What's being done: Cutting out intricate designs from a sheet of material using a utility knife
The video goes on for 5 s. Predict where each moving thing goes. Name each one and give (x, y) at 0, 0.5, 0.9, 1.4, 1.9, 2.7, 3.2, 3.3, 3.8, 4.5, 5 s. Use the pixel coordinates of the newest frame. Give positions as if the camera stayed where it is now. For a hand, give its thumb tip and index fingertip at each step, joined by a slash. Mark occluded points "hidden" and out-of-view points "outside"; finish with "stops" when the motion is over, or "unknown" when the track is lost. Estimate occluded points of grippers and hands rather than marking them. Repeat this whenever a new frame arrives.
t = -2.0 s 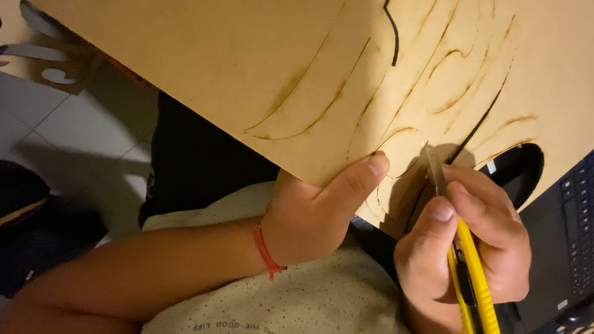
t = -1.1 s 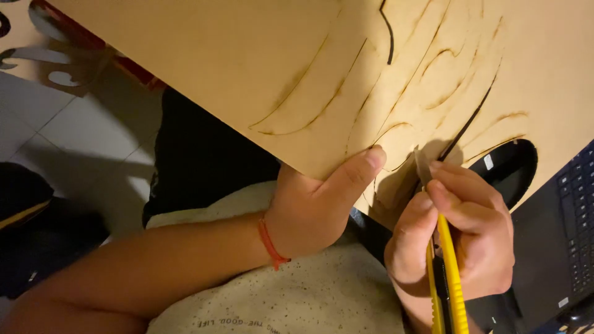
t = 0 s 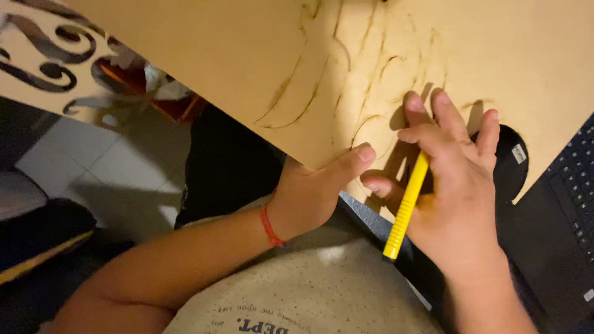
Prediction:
yellow utility knife: (410, 193) (406, 194) (382, 243) (400, 258) (441, 277) (414, 276) (415, 282) (422, 280) (416, 262) (416, 255) (421, 263)
large tan wooden sheet: (371, 70) (365, 58) (358, 60) (348, 56) (350, 52) (349, 50) (355, 40) (359, 34) (364, 32) (363, 26) (357, 11)
wooden script letter K: (413, 116) (403, 118) (413, 132) (409, 136) (418, 150) (420, 156) (422, 153) stops
left hand: (369, 150)/(373, 116) (366, 147)/(374, 116) (358, 148)/(359, 134) (345, 136)/(352, 137) (379, 182)/(364, 190) (393, 195)/(392, 179) (385, 223)/(381, 229) (381, 220)/(373, 225) (382, 182)/(349, 201) (349, 137)/(319, 177) (342, 154)/(343, 179)
right hand: (365, 185)/(403, 140) (361, 188)/(409, 142) (370, 192)/(385, 207) (398, 221)/(410, 224) (421, 238)/(472, 263) (426, 249)/(435, 217) (418, 249)/(441, 259) (417, 246)/(445, 260) (415, 230)/(443, 245) (421, 231)/(442, 241) (430, 228)/(450, 248)

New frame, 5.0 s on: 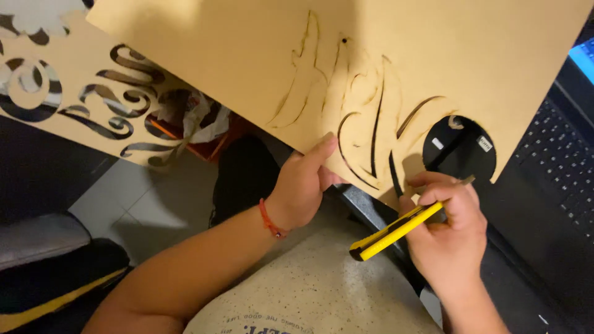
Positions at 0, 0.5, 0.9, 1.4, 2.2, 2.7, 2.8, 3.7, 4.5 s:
yellow utility knife: (403, 226) (397, 225) (458, 256) outside outside outside outside outside outside
large tan wooden sheet: (348, 60) (336, 46) (332, 43) (316, 11) stops
wooden script letter K: (386, 137) (385, 139) (407, 150) (580, 205) (481, 297) (505, 331) (498, 322) (488, 291) (499, 295)
left hand: (331, 149)/(336, 170) (328, 142)/(331, 129) (325, 141)/(337, 133) (362, 231)/(365, 237) outside/(479, 325) (464, 301)/(459, 294) (469, 298)/(472, 291) (461, 276)/(460, 273) (468, 273)/(468, 274)
right hand: (408, 199)/(421, 207) (401, 209)/(417, 205) (449, 209)/(486, 218) outside outside outside outside outside outside

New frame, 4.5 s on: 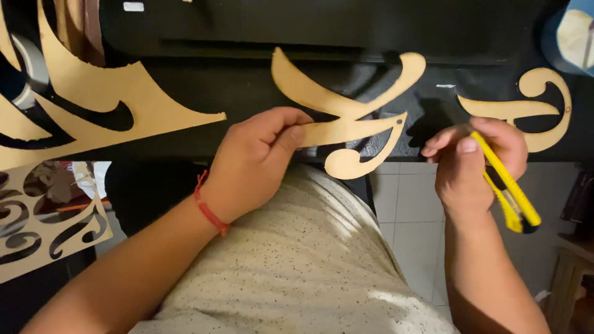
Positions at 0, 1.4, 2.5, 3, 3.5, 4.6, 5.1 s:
yellow utility knife: (501, 178) hidden (547, 236) (530, 243) (529, 247) (556, 257) (508, 250)
wooden script letter K: (351, 121) (354, 143) (382, 144) (393, 137) (437, 153) (560, 136) (546, 136)
left hand: (298, 128)/(310, 125) (307, 156)/(310, 132) (326, 159)/(334, 137) (341, 158)/(342, 135) (372, 172)/(369, 154) (468, 153)/(464, 138) (504, 168)/(496, 146)

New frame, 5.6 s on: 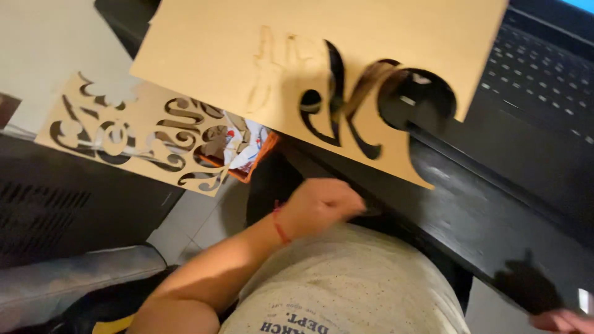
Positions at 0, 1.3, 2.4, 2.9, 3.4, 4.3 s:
yellow utility knife: (583, 302) (347, 105) (325, 135) (329, 151) (335, 164) (323, 152)
large tan wooden sheet: (316, 42) (260, 50) (238, 73) (238, 76) (238, 75) (267, 83)
left hand: (360, 209)/(360, 209) (249, 100)/(273, 120) (246, 98)/(239, 125) (248, 99)/(243, 125) (243, 98)/(239, 121) (297, 137)/(299, 115)
right hand: (571, 314)/(566, 289) (292, 75)/(300, 73) (291, 101)/(300, 99) (295, 116)/(305, 116) (304, 127)/(310, 125) (291, 111)/(301, 112)

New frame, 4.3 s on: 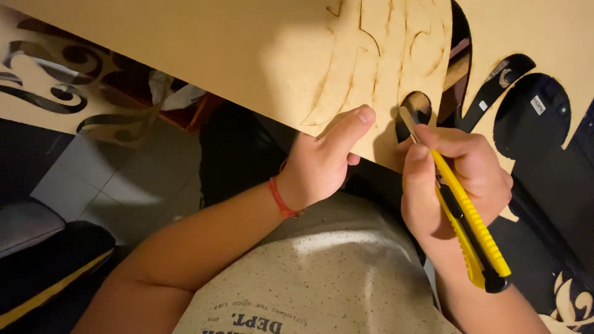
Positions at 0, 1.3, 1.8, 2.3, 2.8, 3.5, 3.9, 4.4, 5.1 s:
yellow utility knife: (461, 212) (453, 214) (459, 210) (460, 212) (455, 220) (461, 237) (477, 230) (502, 227) (577, 250)
large tan wooden sheet: (325, 51) (324, 53) (324, 55) (324, 58) (328, 55) (326, 58) (325, 61) (324, 57) (387, 108)
left hand: (360, 139)/(370, 113) (365, 114)/(361, 133) (362, 126)/(368, 113) (365, 125)/(371, 109) (364, 124)/(368, 102) (362, 120)/(369, 110) (363, 108)/(358, 106) (364, 112)/(353, 136) (347, 160)/(330, 196)
right hand: (421, 141)/(422, 137) (415, 144)/(418, 141) (417, 139)/(420, 138) (418, 142)/(422, 139) (409, 152)/(405, 145) (414, 172)/(409, 163) (418, 162)/(410, 160) (439, 163)/(433, 176) (569, 262)/(520, 209)

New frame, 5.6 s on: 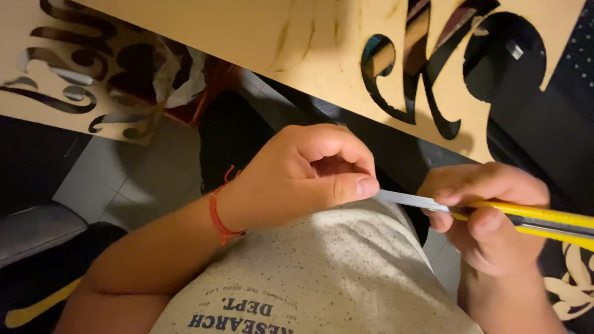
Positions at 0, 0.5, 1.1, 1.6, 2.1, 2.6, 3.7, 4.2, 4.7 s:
yellow utility knife: (515, 218) (512, 234) (371, 223) (377, 198) (378, 189) (374, 207) (462, 133) stops
large tan wooden sheet: (334, 32) (334, 32) (334, 32) (334, 32) (334, 32) (334, 32) (313, 14) (314, 21) (316, 21)
left hand: (372, 182)/(371, 185) (374, 200)/(368, 202) (360, 153)/(335, 165) (390, 103)/(371, 117) (337, 144)/(325, 158) (369, 165)/(364, 169) (336, 59)/(358, 76) (334, 62)/(357, 66) (331, 55)/(344, 79)
right hand: (485, 221)/(447, 202) (473, 235)/(443, 213) (416, 209)/(396, 190) (374, 187)/(349, 182) (376, 199)/(352, 172) (382, 220)/(360, 203) (399, 91)/(400, 97) (393, 93)/(394, 93) (397, 96)/(395, 102)

